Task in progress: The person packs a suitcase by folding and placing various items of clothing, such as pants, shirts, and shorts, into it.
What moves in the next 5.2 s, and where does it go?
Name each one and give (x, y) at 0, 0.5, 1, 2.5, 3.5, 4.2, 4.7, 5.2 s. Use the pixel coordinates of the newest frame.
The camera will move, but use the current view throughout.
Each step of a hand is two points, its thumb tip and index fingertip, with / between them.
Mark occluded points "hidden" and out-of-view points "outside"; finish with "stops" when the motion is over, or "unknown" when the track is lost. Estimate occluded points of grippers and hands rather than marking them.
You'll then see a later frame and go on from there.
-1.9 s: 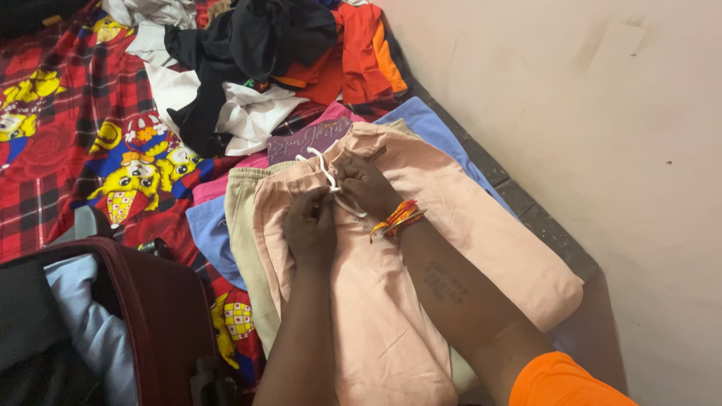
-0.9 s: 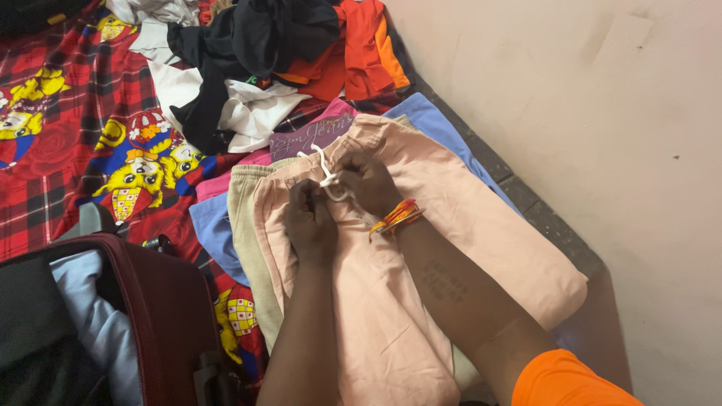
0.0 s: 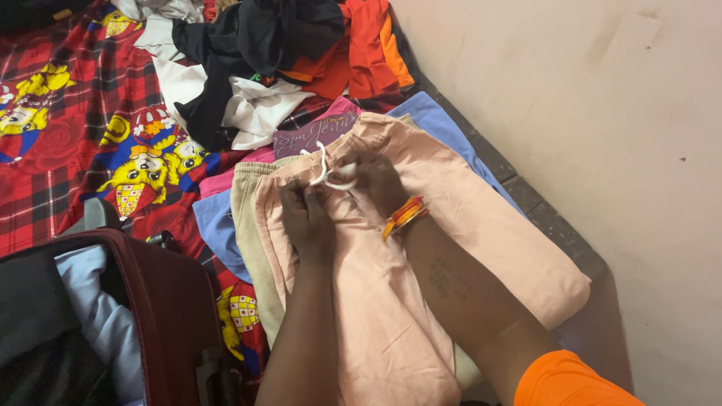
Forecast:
peach drawstring sweatpants: (393, 254) (387, 255) (387, 255) (389, 262) (387, 270) (395, 267) stops
left hand: (309, 189)/(310, 186) (319, 189)/(319, 181) (323, 193)/(312, 176) (329, 191)/(314, 183) (324, 187)/(317, 170) (336, 189)/(333, 184) (328, 190)/(328, 184) (328, 193)/(328, 182)
right hand: (348, 169)/(344, 170) (330, 178)/(332, 170) (335, 178)/(334, 172) (343, 173)/(333, 156) (330, 171)/(333, 162) (339, 186)/(342, 182) (339, 173)/(339, 171) (337, 173)/(334, 171)

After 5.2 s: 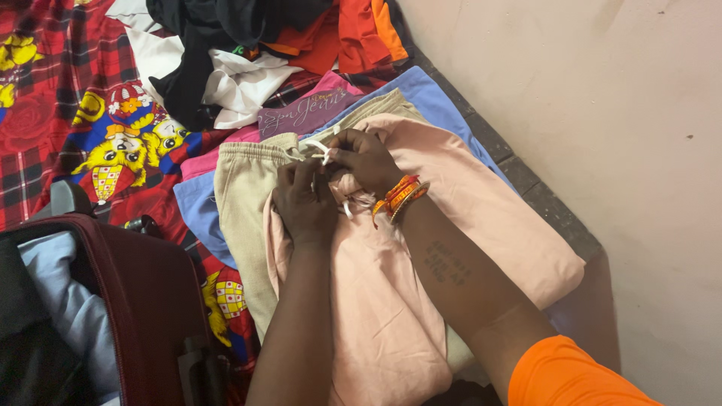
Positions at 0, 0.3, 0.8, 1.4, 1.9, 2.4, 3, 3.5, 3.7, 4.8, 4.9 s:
peach drawstring sweatpants: (388, 250) (391, 251) (389, 252) (389, 252) (388, 253) (383, 255) (383, 253) (390, 250) (389, 251) (401, 258) (400, 254)
left hand: (320, 174)/(321, 163) (321, 173)/(320, 165) (318, 173)/(318, 164) (317, 170)/(318, 163) (310, 167)/(307, 165) (318, 169)/(309, 159) (310, 168)/(304, 165) (316, 178)/(324, 169) (326, 188)/(320, 184) (338, 186)/(310, 157) (340, 186)/(307, 165)
right hand: (330, 153)/(327, 151) (330, 156)/(324, 148) (328, 163)/(323, 147) (325, 155)/(318, 145) (329, 164)/(327, 144) (330, 158)/(332, 149) (324, 170)/(329, 164) (335, 163)/(337, 158) (356, 136)/(349, 133) (355, 168)/(367, 179) (356, 164)/(368, 166)

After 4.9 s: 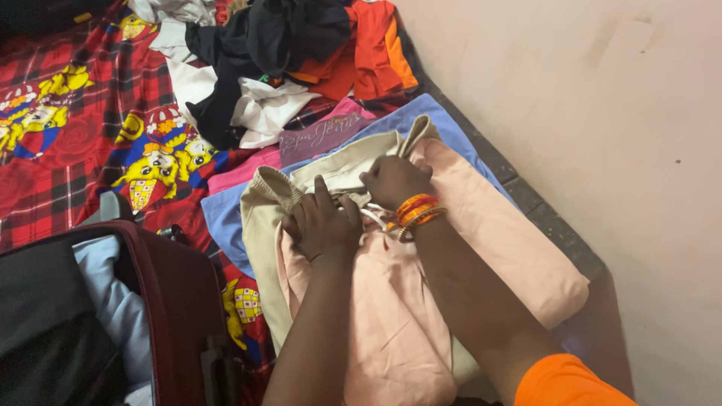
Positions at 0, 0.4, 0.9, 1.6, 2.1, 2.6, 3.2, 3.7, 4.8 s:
peach drawstring sweatpants: (404, 264) (401, 265) (403, 266) (396, 260) (393, 261) (394, 265) (392, 265) (394, 268) (402, 286)
beige sweatpants: (263, 232) (260, 231) (272, 237) (257, 242) (261, 244) (263, 246) (262, 247) (257, 249) (247, 253)
light blue pants: (223, 220) (223, 220) (223, 220) (246, 203) (266, 200) (269, 200) (268, 201) (261, 205) (231, 224)
left hand: (347, 200)/(317, 180) (368, 231)/(311, 207) (364, 243)/(358, 249) (321, 190)/(312, 188) (348, 207)/(337, 218) (347, 206)/(336, 222) (345, 206)/(335, 213) (369, 237)/(345, 227) (358, 227)/(300, 206)
right hand: (362, 179)/(373, 181) (377, 146)/(389, 128) (367, 173)/(383, 181) (365, 166)/(358, 151) (367, 152)/(358, 140) (351, 161)/(362, 169) (344, 179)/(352, 134) (396, 120)/(398, 123) (341, 171)/(355, 166)

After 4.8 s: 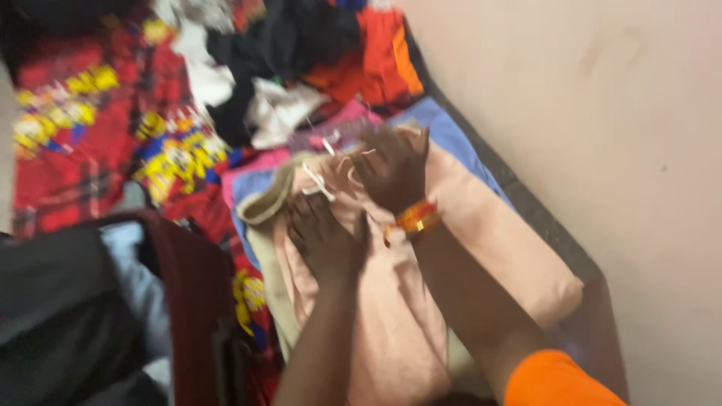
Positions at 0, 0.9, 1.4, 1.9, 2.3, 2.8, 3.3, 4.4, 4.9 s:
beige sweatpants: (263, 231) outside stops
black trousers: (56, 378) (56, 378) outside outside outside (388, 380) (392, 351) (357, 304) (375, 298)
left hand: (364, 214)/(311, 192) outside/(434, 387) outside outside unknown
right hand: (350, 159)/(364, 156) outside outside outside outside outside outside/(455, 380) (543, 346)/(544, 306) (500, 341)/(497, 306)

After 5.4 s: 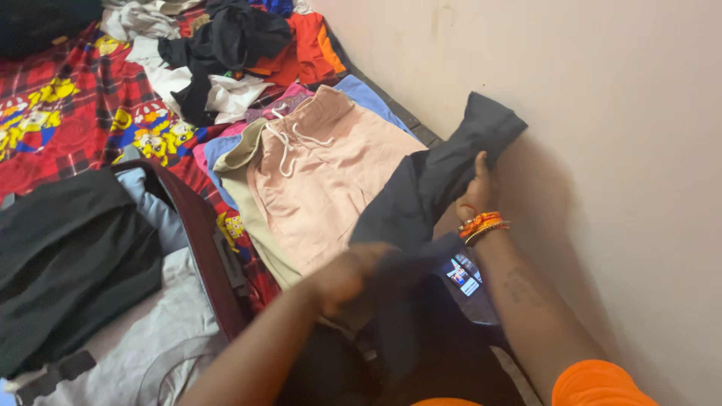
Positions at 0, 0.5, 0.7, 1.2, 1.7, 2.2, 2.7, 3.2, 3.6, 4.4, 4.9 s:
black trousers: (406, 209) (414, 180) (364, 211) (379, 246) (395, 201) (444, 211) (406, 190) (330, 172) (344, 190) (346, 176) (347, 177)
left hand: (391, 268)/(413, 264) (314, 200)/(327, 196) (280, 193)/(294, 187) (314, 216)/(326, 219) (316, 205)/(324, 201) (348, 239)/(361, 239) (322, 201)/(326, 198) (232, 142)/(222, 147) (289, 156)/(267, 135) (306, 153)/(290, 121) (307, 152)/(293, 121)
right hand: (485, 152)/(474, 157) (430, 58)/(399, 66) (365, 149)/(357, 140) (323, 233)/(338, 220) (432, 147)/(413, 148) (489, 117)/(508, 114) (449, 114)/(457, 121) (351, 75)/(363, 69) (304, 141)/(306, 128) (304, 127)/(297, 114) (300, 134)/(304, 128)

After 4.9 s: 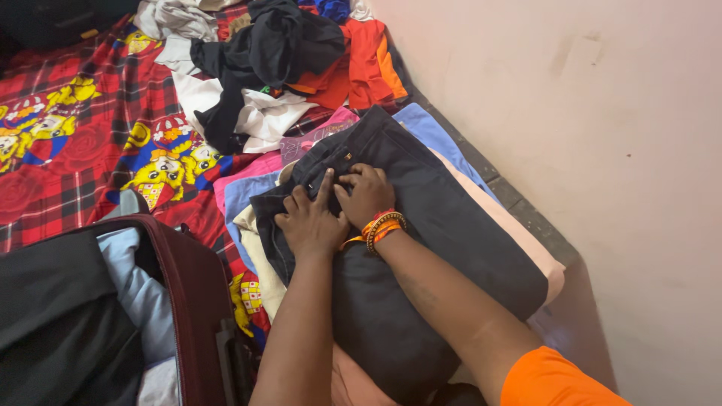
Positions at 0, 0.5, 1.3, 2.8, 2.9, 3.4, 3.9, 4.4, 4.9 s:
black trousers: (395, 254) (394, 251) (382, 250) (380, 253) (384, 252) (387, 255) (351, 275) (321, 265) (361, 279)
left hand: (343, 213)/(328, 170) (341, 205)/(328, 172) (346, 204)/(341, 176) (342, 210)/(304, 173) (340, 209)/(302, 179) (345, 208)/(327, 176) (302, 233)/(274, 212) (314, 311)/(286, 291) outside
right hand: (337, 187)/(342, 179) (336, 183)/(347, 186) (354, 200)/(358, 201) (334, 180)/(348, 161) (328, 187)/(339, 167) (337, 179)/(341, 172) (325, 283)/(320, 257) (347, 350)/(340, 312) outside/(372, 345)

